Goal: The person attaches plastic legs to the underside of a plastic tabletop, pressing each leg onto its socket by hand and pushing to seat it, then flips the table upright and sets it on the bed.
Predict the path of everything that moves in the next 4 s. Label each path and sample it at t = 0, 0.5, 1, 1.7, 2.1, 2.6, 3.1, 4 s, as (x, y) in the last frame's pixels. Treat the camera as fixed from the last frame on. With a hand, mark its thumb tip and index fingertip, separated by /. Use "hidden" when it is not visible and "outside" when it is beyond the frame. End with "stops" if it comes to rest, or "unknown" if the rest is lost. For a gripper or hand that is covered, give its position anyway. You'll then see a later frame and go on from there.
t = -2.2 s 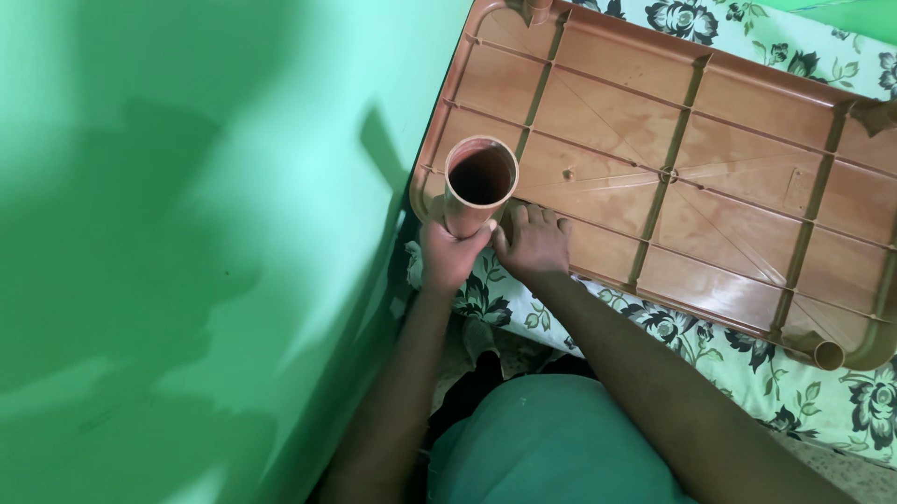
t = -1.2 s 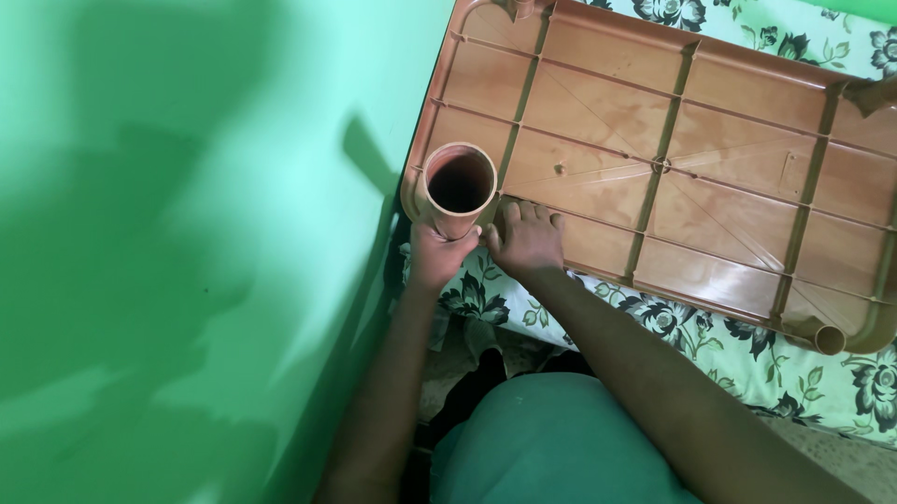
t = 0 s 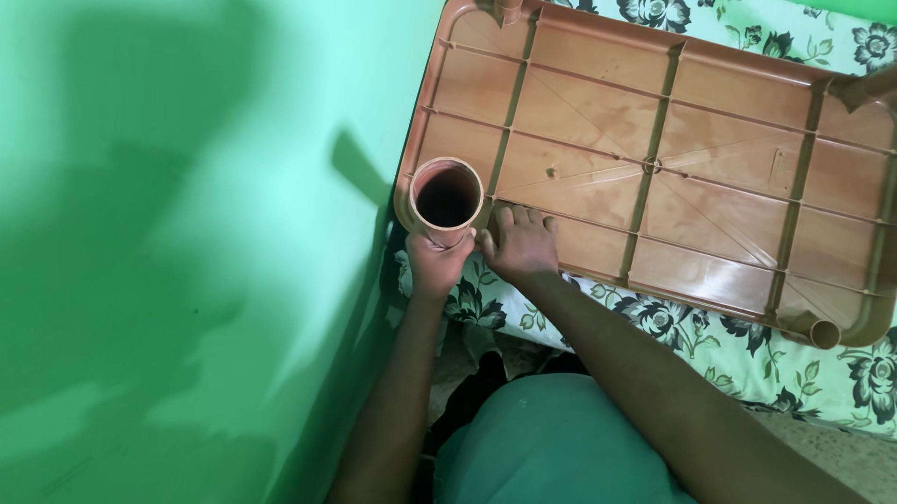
left hand: (472, 229)/(465, 218) (471, 236)/(464, 214) (473, 223)/(452, 212) (471, 233)/(467, 224) (473, 239)/(460, 206) (469, 250)/(463, 215) (476, 226)/(468, 223) (469, 243)/(458, 223)

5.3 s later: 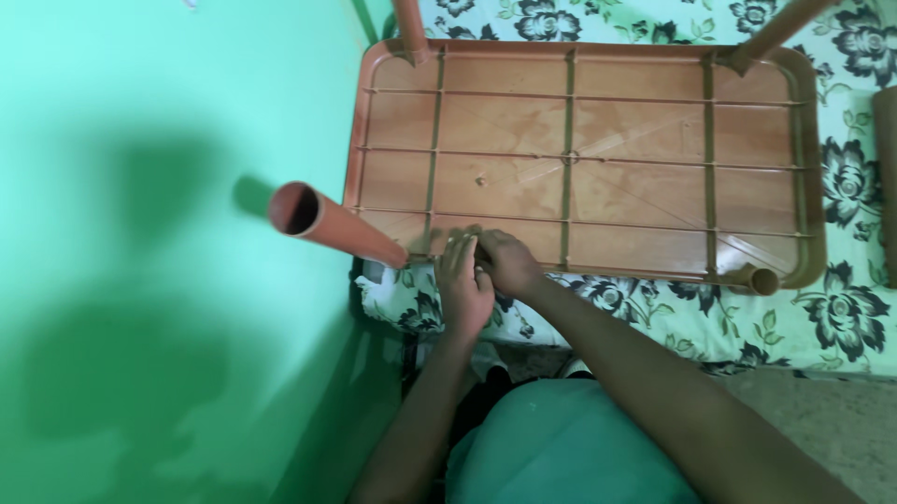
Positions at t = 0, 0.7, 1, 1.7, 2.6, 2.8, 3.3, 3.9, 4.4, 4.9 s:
left hand: (479, 271)/(473, 238) (629, 285)/(618, 256) (664, 301)/(657, 268) (662, 298)/(653, 272) (702, 268)/(680, 265) (742, 251)/(724, 241) (872, 246)/(860, 222) outside/(866, 231) (896, 257)/(850, 232) outside/(881, 219)
right hand: (474, 262)/(473, 241) (636, 285)/(634, 261) (671, 306)/(671, 279) (666, 310)/(667, 281) (684, 295)/(685, 271) (729, 273)/(731, 250) (864, 259)/(867, 235) (895, 253)/outside (889, 252)/outside (883, 238)/(880, 222)

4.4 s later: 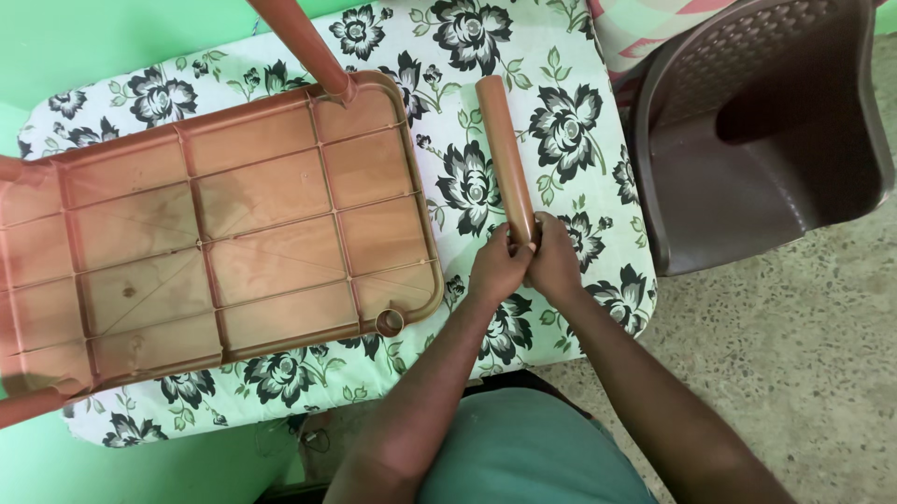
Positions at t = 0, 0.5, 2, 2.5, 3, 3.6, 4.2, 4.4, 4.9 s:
brown tubular plastic leg: (507, 168) (506, 175) (328, 246) (301, 232) (280, 227) (323, 245) (377, 254) stops
left hand: (532, 246)/(509, 223) (523, 238)/(504, 216) (355, 332)/(353, 289) (358, 333)/(349, 301) (371, 305)/(350, 284) (395, 318)/(376, 299) (402, 327)/(378, 300) stops
right hand: (521, 245)/(536, 220) (510, 234)/(521, 211) (353, 348)/(359, 303) (375, 346)/(390, 307) (430, 304)/(448, 290) (437, 296)/(446, 303) stops

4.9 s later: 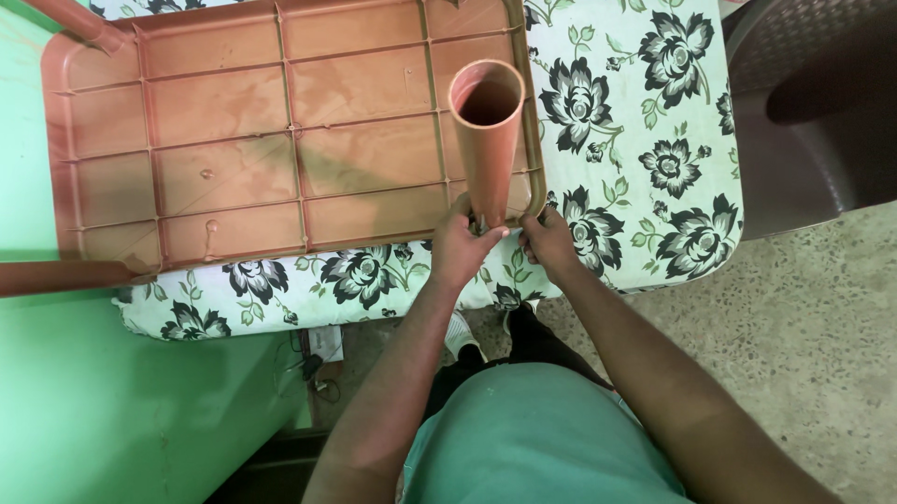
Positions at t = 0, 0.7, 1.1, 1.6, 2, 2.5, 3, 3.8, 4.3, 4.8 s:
brown tubular plastic leg: (488, 147) (488, 167) (487, 165) (507, 186) (503, 185) (520, 189) (518, 190) stops
left hand: (506, 231)/(487, 198) (513, 232)/(485, 205) (511, 232)/(488, 210) (506, 244)/(492, 204) (524, 242)/(500, 200) (523, 231)/(515, 197) (516, 238)/(519, 200) (525, 227)/(511, 206) (519, 239)/(519, 204) (524, 225)/(502, 199)

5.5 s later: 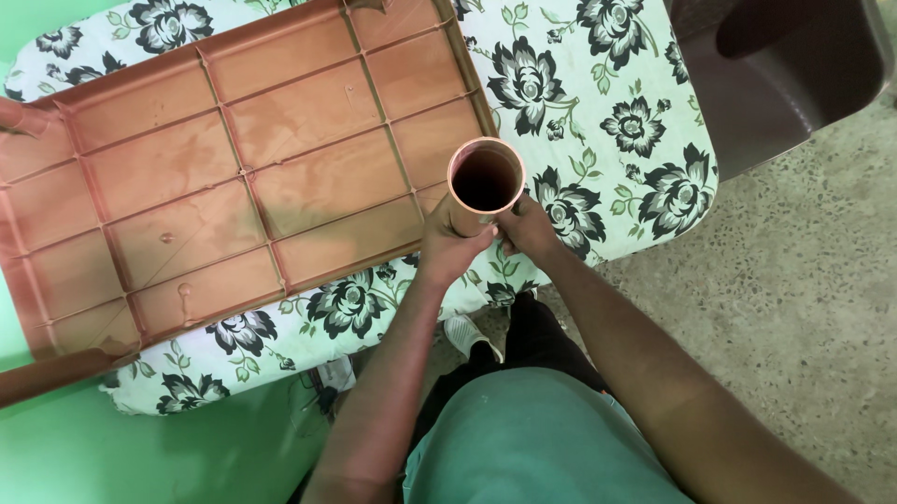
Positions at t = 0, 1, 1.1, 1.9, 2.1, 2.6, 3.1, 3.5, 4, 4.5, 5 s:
left hand: (494, 227)/(484, 194) (495, 221)/(481, 203) (495, 223)/(482, 201) (502, 211)/(461, 193) (500, 210)/(470, 195) (498, 214)/(478, 199) (495, 229)/(485, 192) (500, 224)/(480, 197) (497, 214)/(473, 197) (495, 226)/(480, 197) (499, 225)/(480, 196)

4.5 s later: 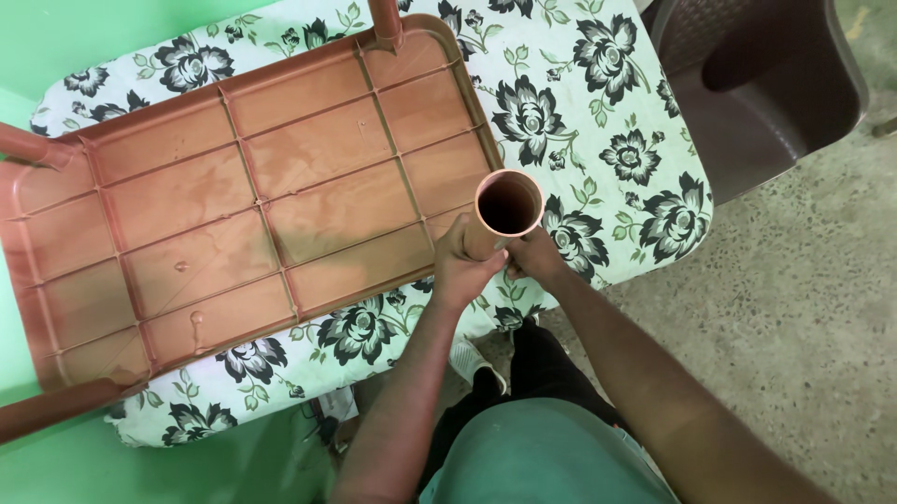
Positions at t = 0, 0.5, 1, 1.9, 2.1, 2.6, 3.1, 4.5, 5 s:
brown plastic tabletop: (259, 203) (258, 201) (259, 198) (258, 200) (258, 200) (258, 200) (259, 201) (222, 191) (232, 182)
brown tubular plastic leg: (56, 407) (56, 407) (56, 407) (56, 407) (56, 407) (56, 407) (56, 407) outside outside
brown tubular plastic leg: (502, 216) (501, 225) (490, 229) (527, 210) (527, 210) (527, 210) (527, 210) (504, 124) (508, 85)
left hand: (504, 253)/(490, 225) (508, 252)/(489, 224) (498, 253)/(476, 230) (380, 312)/(381, 284) (349, 326)/(346, 293) (319, 328)/(315, 296) (314, 314)/(309, 267) (269, 313)/(265, 255) (260, 302)/(275, 247)
right hand: (500, 242)/(503, 242) (503, 233)/(501, 241) (504, 242)/(502, 256) (393, 286)/(391, 299) (363, 294)/(359, 302) (332, 293)/(325, 299) (328, 283)/(326, 297) (288, 293)/(273, 262) (287, 271)/(288, 237)

